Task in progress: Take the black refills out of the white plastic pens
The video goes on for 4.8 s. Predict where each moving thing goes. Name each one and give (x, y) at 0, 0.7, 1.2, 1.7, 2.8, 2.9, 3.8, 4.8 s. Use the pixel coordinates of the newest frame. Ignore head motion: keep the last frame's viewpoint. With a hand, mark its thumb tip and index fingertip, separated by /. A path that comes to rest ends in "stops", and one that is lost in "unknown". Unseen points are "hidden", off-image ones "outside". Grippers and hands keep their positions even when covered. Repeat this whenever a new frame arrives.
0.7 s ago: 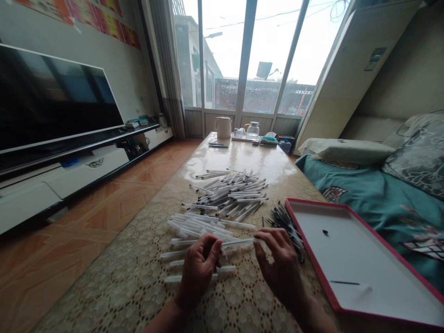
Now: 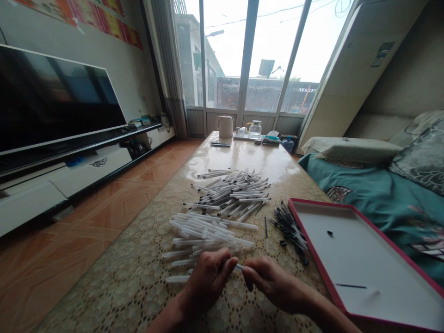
white plastic pen: (238, 266) (238, 262) (259, 248) (238, 245) (228, 241) stops
left hand: (235, 261)/(225, 276) (235, 255)/(224, 273) (227, 245)/(219, 259) (240, 256)/(243, 257) (223, 238)/(226, 238) stops
right hand: (242, 269)/(252, 292) (240, 264)/(247, 291) (262, 252)/(268, 263) (240, 253)/(235, 237) (250, 247)/(248, 245) (251, 244)/(249, 254) (254, 245)/(249, 257) (252, 247)/(247, 251)

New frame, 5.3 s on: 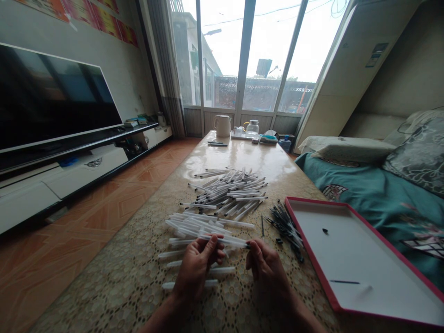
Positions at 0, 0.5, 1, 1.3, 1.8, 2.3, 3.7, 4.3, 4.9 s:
white plastic pen: (225, 240) (223, 239) (202, 230) (221, 246) (220, 252) (218, 257) hidden hidden hidden
black pen refill: hidden hidden (241, 232) (269, 216) (306, 226) (325, 241) stops
left hand: (220, 237)/(222, 238) (216, 235)/(219, 236) (197, 227)/(198, 226) (223, 245)/(224, 244) (222, 247)/(219, 251) (214, 244)/(215, 244) (233, 263)/(234, 263) (231, 260)/(225, 276) (233, 261)/(226, 278)
right hand: (251, 244)/(245, 255) (251, 245)/(253, 248) (258, 240)/(257, 242) (278, 231)/(279, 230) (279, 231)/(277, 229) (274, 229)/(271, 227) (246, 268)/(249, 278) (241, 275)/(246, 280) (244, 273)/(252, 286)

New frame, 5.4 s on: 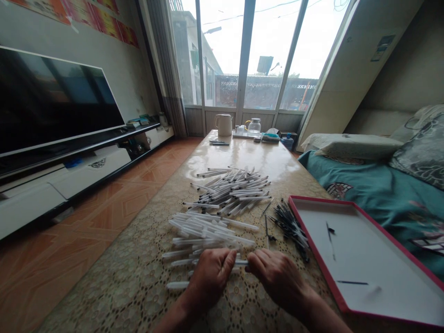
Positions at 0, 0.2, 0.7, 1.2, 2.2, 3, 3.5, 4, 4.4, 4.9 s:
white plastic pen: (241, 263) (240, 263) (241, 262) (250, 246) (229, 245) stops
left hand: (237, 252)/(226, 275) (235, 253)/(224, 273) (226, 246)/(216, 267) (222, 243)/(220, 234) (224, 242)/(225, 242) stops
right hand: (250, 265)/(254, 273) (247, 268)/(254, 276) (254, 268)/(260, 275) (255, 258)/(252, 265) (254, 252)/(255, 269) (256, 250)/(254, 266) (253, 254)/(252, 259) (255, 252)/(251, 260) stops

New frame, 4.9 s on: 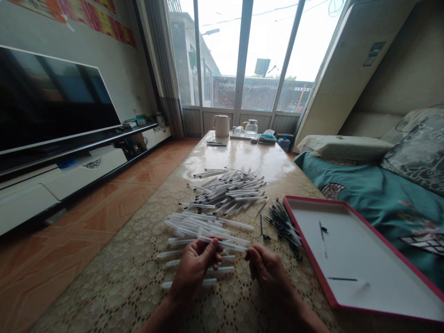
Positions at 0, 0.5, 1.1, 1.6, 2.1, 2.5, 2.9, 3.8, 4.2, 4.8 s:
white plastic pen: (224, 244) (223, 242) (221, 240) (219, 244) (210, 270) (207, 274) hidden hidden hidden hidden
white plastic pen: hidden hidden hidden hidden hidden hidden (257, 200) (235, 252) (242, 269) (235, 268)
left hand: (220, 241)/(221, 241) (217, 239)/(217, 239) (214, 236)/(214, 236) (217, 239)/(217, 240) (206, 233)/(198, 221) (205, 236)/(202, 227) (201, 234)/(198, 227) (224, 258)/(235, 244) (238, 274)/(234, 273) (230, 263)/(223, 274)
right hand: (250, 251)/(247, 262) (250, 250)/(250, 257) (255, 245)/(257, 253) (296, 223)/(295, 222) (279, 231)/(279, 225) (244, 245)/(242, 245) (255, 207)/(251, 205) (243, 262)/(245, 269) (248, 274)/(253, 289) (239, 276)/(245, 286)

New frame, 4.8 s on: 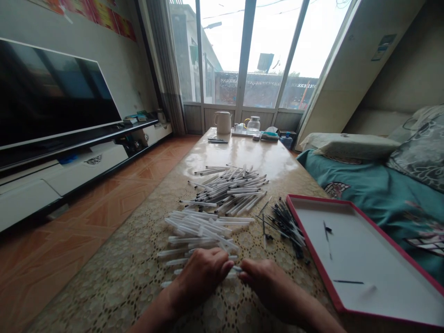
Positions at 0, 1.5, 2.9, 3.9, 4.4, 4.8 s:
white plastic pen: (237, 268) (252, 240) (227, 242) stops
left hand: (232, 263)/(224, 274) (212, 242)/(214, 232) (219, 238)/(220, 239) stops
right hand: (241, 276)/(248, 286) (256, 251)/(254, 259) (251, 252)/(252, 256) (254, 250)/(252, 262) (251, 252)/(249, 255) (252, 253)/(249, 255)

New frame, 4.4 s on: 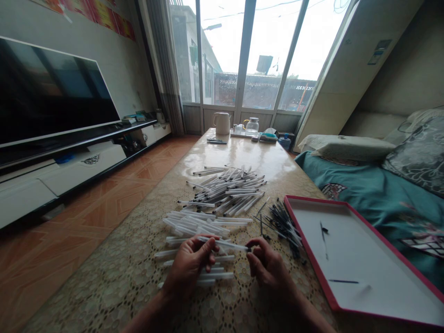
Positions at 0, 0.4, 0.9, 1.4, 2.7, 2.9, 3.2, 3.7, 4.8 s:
left hand: (217, 240)/(217, 240) (217, 240)/(218, 241) (218, 241)/(218, 240) (214, 238)/(215, 238) (214, 246)/(215, 233) (222, 255)/(227, 248) (217, 249)/(222, 251) (212, 245)/(217, 236) (207, 241)/(210, 237)
right hand: (249, 252)/(247, 255) (249, 253)/(246, 256) (250, 251)/(246, 260) (252, 250)/(251, 256) (266, 242)/(268, 248) (262, 245)/(264, 252) (272, 239)/(270, 237) (274, 237)/(272, 232) (263, 200)/(256, 200)

